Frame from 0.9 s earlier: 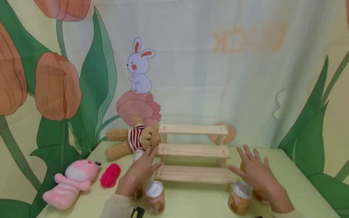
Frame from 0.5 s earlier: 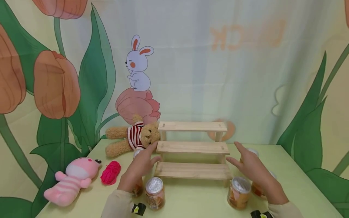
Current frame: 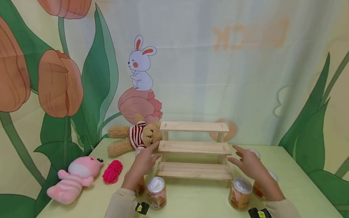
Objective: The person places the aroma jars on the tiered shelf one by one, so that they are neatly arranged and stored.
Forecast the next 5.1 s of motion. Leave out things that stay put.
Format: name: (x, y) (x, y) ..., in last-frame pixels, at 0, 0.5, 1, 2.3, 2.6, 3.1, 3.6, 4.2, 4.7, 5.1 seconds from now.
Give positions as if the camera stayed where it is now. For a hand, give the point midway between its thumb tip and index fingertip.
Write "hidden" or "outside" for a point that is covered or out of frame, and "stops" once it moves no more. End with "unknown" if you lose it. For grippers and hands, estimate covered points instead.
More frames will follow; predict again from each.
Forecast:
left hand: (162, 145) (165, 146) (163, 147) (164, 145) (163, 146) (164, 145) (150, 150) (145, 151) stops

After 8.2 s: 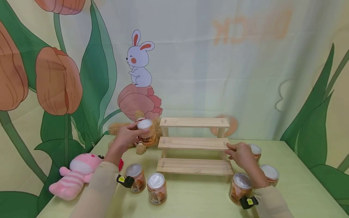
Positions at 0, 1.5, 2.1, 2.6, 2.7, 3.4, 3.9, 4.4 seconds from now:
orange aroma jar with silver lid: (146, 131) (177, 113) stops
left hand: (148, 124) (179, 106) (180, 105) (176, 104) (174, 104) (156, 122) (138, 149) (141, 163)

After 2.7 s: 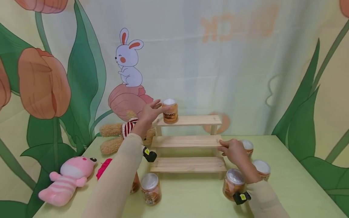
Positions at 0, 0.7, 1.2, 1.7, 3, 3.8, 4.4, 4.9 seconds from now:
orange aroma jar with silver lid: (135, 184) (135, 184) (135, 184) (135, 184) (126, 180) (143, 151) (184, 128) (193, 116)
left hand: (166, 103) (147, 122) (130, 150) (134, 163) (133, 167) (147, 141) (185, 119) (195, 109)

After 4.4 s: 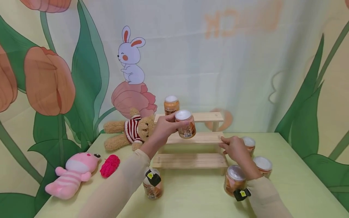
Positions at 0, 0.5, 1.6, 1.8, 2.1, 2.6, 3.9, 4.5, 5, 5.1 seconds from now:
orange aroma jar with silver lid: (185, 124) (195, 113) (197, 107) stops
orange aroma jar with silver lid: (153, 186) (153, 186) (153, 186) (153, 186) (153, 186) (153, 186) (148, 185) (153, 179) (159, 145) (160, 139)
left hand: (186, 116) (197, 106) (196, 99) (193, 98) (191, 102) (160, 121) (156, 170) (157, 166) (162, 136) (162, 129)

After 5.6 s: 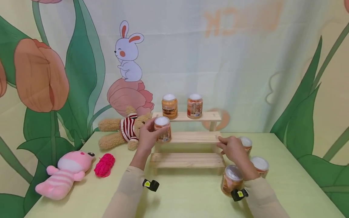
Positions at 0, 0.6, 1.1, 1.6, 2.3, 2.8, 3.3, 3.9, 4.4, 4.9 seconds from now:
orange aroma jar with silver lid: (162, 130) (164, 129) (169, 129) stops
left hand: (165, 120) (164, 121) (167, 123) (168, 124) (153, 132) (157, 134) (158, 135) stops

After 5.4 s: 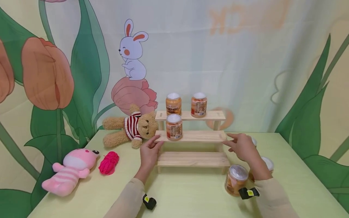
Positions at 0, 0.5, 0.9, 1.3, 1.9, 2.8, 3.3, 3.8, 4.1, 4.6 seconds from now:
orange aroma jar with silver lid: (263, 169) (263, 169) (263, 169) (263, 169) (262, 169) (226, 136) (211, 130) (204, 129) (203, 129) (201, 127)
right hand: (221, 135) (244, 136) (257, 154) (257, 160) (257, 158) (223, 127) (207, 122) (200, 122) stops

